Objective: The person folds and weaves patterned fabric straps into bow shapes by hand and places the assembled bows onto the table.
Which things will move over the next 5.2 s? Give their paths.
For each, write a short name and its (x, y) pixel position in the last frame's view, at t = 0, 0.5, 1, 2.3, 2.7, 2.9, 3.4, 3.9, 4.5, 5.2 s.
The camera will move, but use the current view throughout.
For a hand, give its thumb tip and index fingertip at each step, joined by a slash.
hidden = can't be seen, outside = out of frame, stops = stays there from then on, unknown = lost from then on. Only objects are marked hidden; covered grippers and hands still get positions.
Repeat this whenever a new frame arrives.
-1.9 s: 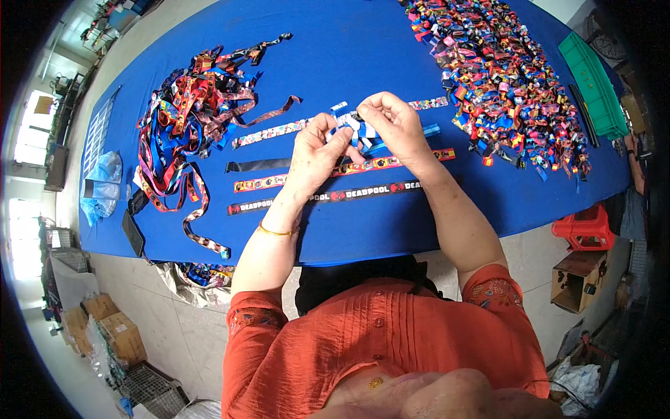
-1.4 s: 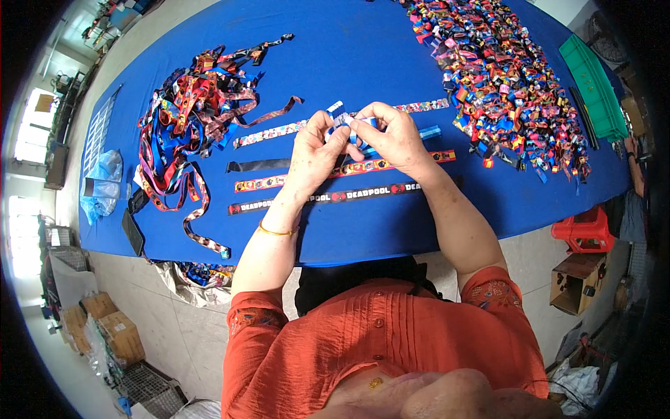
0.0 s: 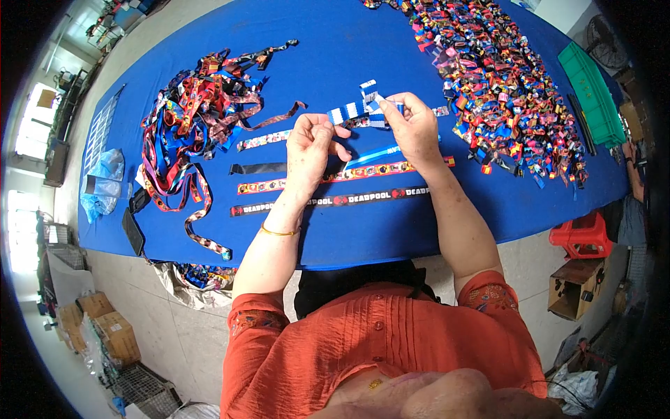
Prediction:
blue and white striped ribbon bow: (366, 107) (368, 103) (380, 109) (386, 44) (383, 22) (380, 13) (376, 2) (379, 2) stops
right hand: (383, 104)/(386, 109) (383, 103)/(383, 106) (385, 103)/(385, 105) (391, 34)/(394, 32) (390, 13)/(394, 13) (387, 6)/(393, 6) outside outside outside (349, 179)/(344, 175)

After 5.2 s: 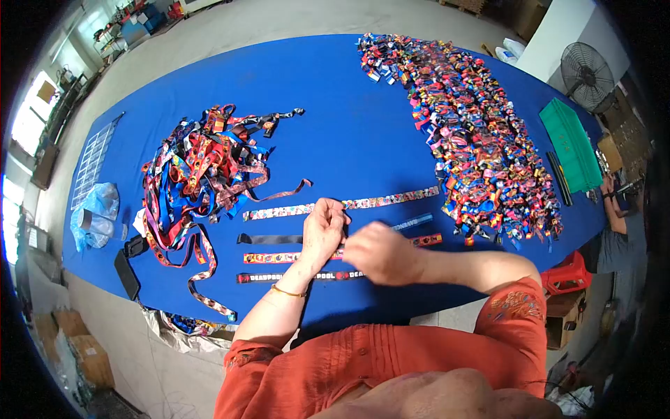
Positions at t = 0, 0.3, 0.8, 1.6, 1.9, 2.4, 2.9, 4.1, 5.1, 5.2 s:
black Deadpool strap: (341, 275) (341, 275) (341, 275) (341, 275) (341, 275) (341, 275) (341, 275) (341, 275) (329, 272) (329, 264)
left hand: (339, 209)/(341, 209) (340, 211)/(342, 212) (342, 210)/(342, 212) (341, 215)/(343, 213) (345, 212)/(344, 213) (343, 216)/(345, 214) (345, 215)/(345, 214) (275, 190)/(274, 184) (284, 191)/(285, 185) (288, 192)/(288, 187)
right hand: (356, 264)/(352, 260) (325, 317)/(320, 313) (310, 313)/(310, 310) (316, 309)/(312, 307) (315, 312)/(317, 308) (315, 313)/(316, 309) (315, 313)/(317, 310) (323, 265)/(324, 263) (315, 278)/(317, 276) (320, 269)/(322, 268)

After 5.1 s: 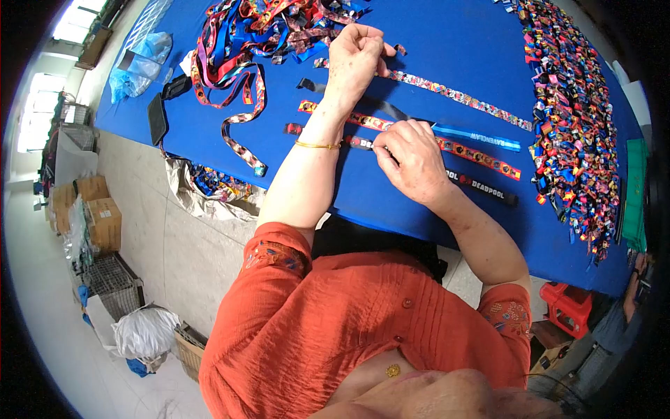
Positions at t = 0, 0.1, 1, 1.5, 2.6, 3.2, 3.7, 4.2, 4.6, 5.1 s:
black Deadpool strap: (396, 152) (400, 142) (432, 88) (436, 86) (438, 97) (433, 94) (406, 73) (427, 96) (432, 102) (431, 104)
left hand: (380, 37)/(381, 35) (385, 40)/(384, 37) (433, 83)/(433, 81) (431, 71)/(433, 69) (439, 96)/(438, 92) (439, 85)/(438, 81) (401, 45)/(399, 41) (434, 87)/(435, 72) (442, 99)/(442, 81) (446, 99)/(440, 94)
right hand: (381, 149)/(384, 146) (392, 139)/(396, 137) (443, 94)/(448, 94) (450, 93)/(450, 92) (451, 89)/(451, 86) (457, 87)/(452, 86) (469, 83)/(465, 79) (444, 92)/(449, 84) (444, 93)/(448, 88) (449, 91)/(450, 89)

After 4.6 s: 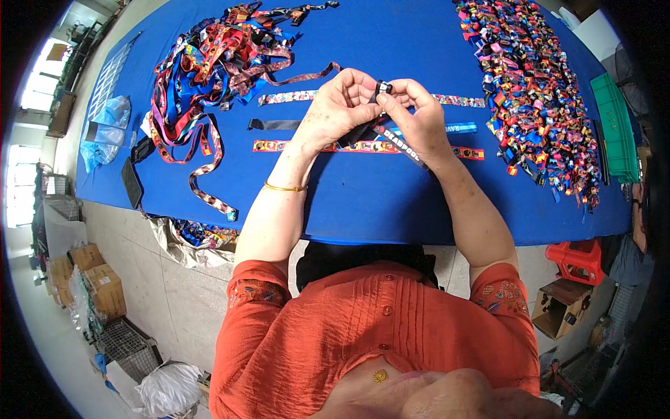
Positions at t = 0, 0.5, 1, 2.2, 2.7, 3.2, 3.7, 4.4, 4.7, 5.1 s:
black Deadpool strap: (379, 108) (379, 110) (362, 95) (356, 92) (375, 99) (383, 105) (381, 101) stops
left hand: (379, 106)/(375, 88) (382, 105)/(376, 102) (355, 79)/(357, 83) (331, 63)/(332, 68) (356, 86)/(362, 82) (379, 106)/(380, 105) (369, 88)/(370, 87) (366, 84)/(366, 92) (375, 94)/(371, 98) (374, 97)/(370, 99)
right hand: (379, 99)/(383, 92) (384, 96)/(386, 93) (371, 114)/(372, 100) (385, 106)/(385, 90) (396, 90)/(393, 77) (394, 95)/(389, 87) (396, 89)/(393, 82) (402, 84)/(401, 74) (396, 86)/(400, 73) (393, 90)/(393, 79)

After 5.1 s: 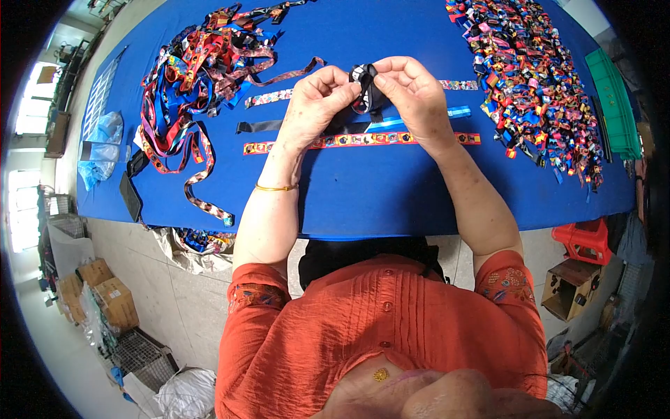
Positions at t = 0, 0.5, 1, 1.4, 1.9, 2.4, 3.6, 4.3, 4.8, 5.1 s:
left hand: (357, 89)/(353, 92) (359, 90)/(356, 92) (343, 74)/(342, 74) (335, 68)/(341, 66) (337, 70)/(340, 68) (344, 72)/(348, 71) (364, 101)/(369, 88) (374, 103)/(371, 96) stops
right hand: (377, 79)/(376, 68) (372, 85)/(370, 73) (382, 76)/(386, 58) (387, 73)/(392, 56) (385, 76)/(388, 56) (381, 82)/(385, 55) (377, 97)/(375, 60) (371, 86)/(375, 92) (377, 82)/(377, 78) (376, 82)/(376, 75)

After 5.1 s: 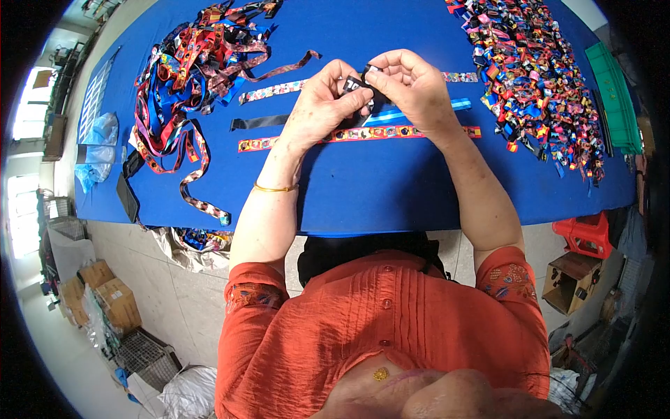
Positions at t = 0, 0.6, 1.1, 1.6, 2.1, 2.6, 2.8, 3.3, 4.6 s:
black Deadpool strap: (361, 89) (352, 83) (346, 75) (348, 78) (358, 82) (364, 86) (364, 85) stops
left hand: (372, 93)/(363, 86) (352, 78)/(345, 76) (349, 78)/(338, 75) (356, 90)/(336, 84) (360, 97)/(340, 88) (366, 94)/(347, 91) (367, 91)/(352, 88) (362, 87)/(348, 86) (355, 85)/(341, 86)
right hand: (372, 75)/(372, 67) (363, 94)/(364, 85) (369, 87)/(366, 78) (374, 88)/(363, 75) (378, 93)/(361, 67) (380, 94)/(368, 70) (378, 91)/(369, 72) (372, 90)/(367, 70) (367, 89)/(368, 71)

